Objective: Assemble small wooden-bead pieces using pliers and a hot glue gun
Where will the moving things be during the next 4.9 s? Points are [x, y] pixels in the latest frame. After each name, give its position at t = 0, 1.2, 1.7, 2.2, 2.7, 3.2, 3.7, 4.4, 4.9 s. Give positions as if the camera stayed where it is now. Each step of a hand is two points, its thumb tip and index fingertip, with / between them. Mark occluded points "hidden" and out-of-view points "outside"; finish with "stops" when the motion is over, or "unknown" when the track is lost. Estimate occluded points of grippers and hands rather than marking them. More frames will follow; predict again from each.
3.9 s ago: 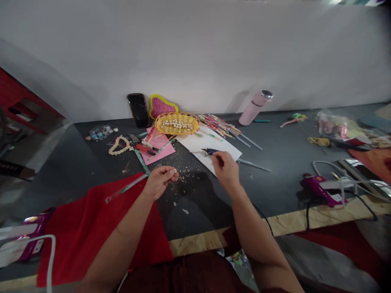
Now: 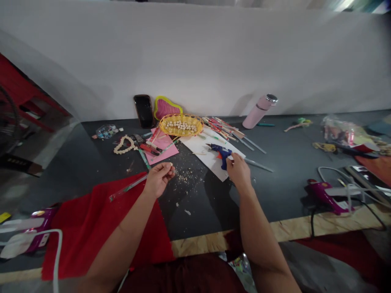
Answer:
small glued wooden bead cluster: [172, 164] [174, 167] [177, 168] [185, 173] stops
left hand: [171, 165]/[171, 166] [174, 167]/[174, 167] [177, 169]/[177, 170] [185, 175]/[185, 177] [184, 175]/[184, 176] [185, 176]/[184, 178] [185, 179]/[184, 181] [186, 177]/[186, 179] [184, 175]/[187, 178]

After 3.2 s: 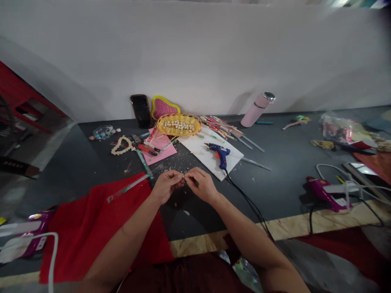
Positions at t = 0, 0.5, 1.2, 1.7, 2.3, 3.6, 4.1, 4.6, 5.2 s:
blue hot glue gun: [221, 152] [221, 152] [221, 152] [221, 152] [221, 152] hidden [218, 151] [231, 149] [201, 164]
small glued wooden bead cluster: [183, 175] [184, 179] [184, 177] [183, 176] [184, 178] [184, 175] [178, 171] [172, 166] [170, 166]
left hand: [183, 176]/[182, 178] [183, 179]/[182, 181] [184, 177]/[184, 179] [182, 175]/[185, 178] [183, 177]/[184, 180] [183, 176]/[183, 178] [178, 171]/[179, 175] [171, 168]/[172, 170] [169, 166]/[170, 169]
right hand: [187, 178]/[185, 179] [186, 182]/[181, 175] [187, 179]/[182, 175] [187, 179]/[183, 176] [186, 180]/[183, 177] [189, 177]/[186, 168] [217, 159]/[225, 156] [228, 154]/[226, 150] [202, 171]/[198, 173]

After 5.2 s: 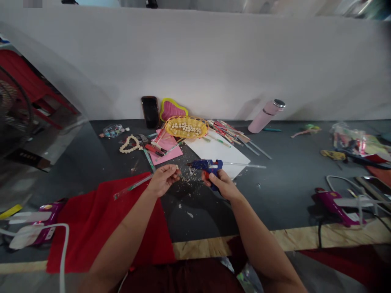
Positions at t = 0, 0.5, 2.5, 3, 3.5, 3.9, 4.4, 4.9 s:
blue hot glue gun: [211, 167] [207, 169] [229, 158] stops
small glued wooden bead cluster: [177, 167] [179, 168] [177, 166] [177, 165] [183, 171] [185, 172] [186, 173] [188, 176]
left hand: [176, 167]/[177, 170] [177, 168]/[179, 171] [176, 167]/[177, 167] [175, 166]/[176, 167] [182, 172]/[183, 174] [183, 172]/[183, 175] [186, 174]/[186, 177] [188, 176]/[188, 179]

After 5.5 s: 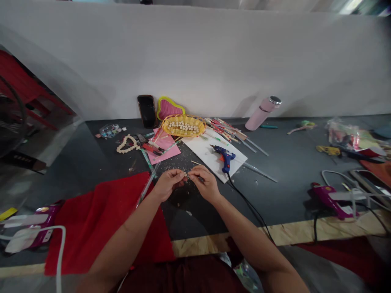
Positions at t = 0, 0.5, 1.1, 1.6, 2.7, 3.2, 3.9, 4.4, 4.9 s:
blue hot glue gun: [225, 155] [225, 155] [225, 155] [225, 155] [225, 155] [225, 155] [232, 151] [217, 150] [200, 161]
small glued wooden bead cluster: [185, 174] [186, 175] [186, 177] [186, 179] [186, 180] [184, 172] [181, 170] [176, 165] [174, 164]
left hand: [185, 174]/[185, 177] [185, 175]/[185, 178] [185, 175]/[185, 178] [187, 179]/[186, 182] [187, 180]/[186, 182] [182, 173]/[182, 175] [179, 171]/[180, 172] [174, 166]/[175, 167] [172, 166]/[172, 167]
right hand: [191, 176]/[188, 175] [191, 177]/[187, 178] [188, 181]/[186, 173] [188, 181]/[185, 178] [187, 183]/[187, 180] [217, 160]/[217, 157] [233, 156]/[233, 157] [215, 161]/[213, 158] [203, 172]/[200, 170]

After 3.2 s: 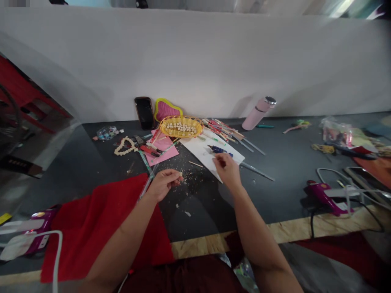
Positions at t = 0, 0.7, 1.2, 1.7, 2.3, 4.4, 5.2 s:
blue hot glue gun: [221, 152] [228, 151] [213, 150] [198, 162] [198, 164] [220, 156] [220, 156]
small glued wooden bead cluster: [181, 173] [178, 171] [174, 166] [171, 165] [172, 166] [156, 160] [157, 160]
left hand: [179, 174]/[180, 176] [177, 172]/[178, 173] [172, 168]/[172, 168] [170, 167]/[170, 168] [171, 167]/[170, 169] [155, 161]/[156, 160] [158, 163]/[158, 162]
right hand: [214, 160]/[215, 157] [230, 156]/[230, 157] [212, 161]/[210, 158] [201, 173]/[197, 171] [201, 173]/[197, 171] [186, 178]/[185, 179] [173, 174]/[172, 174]

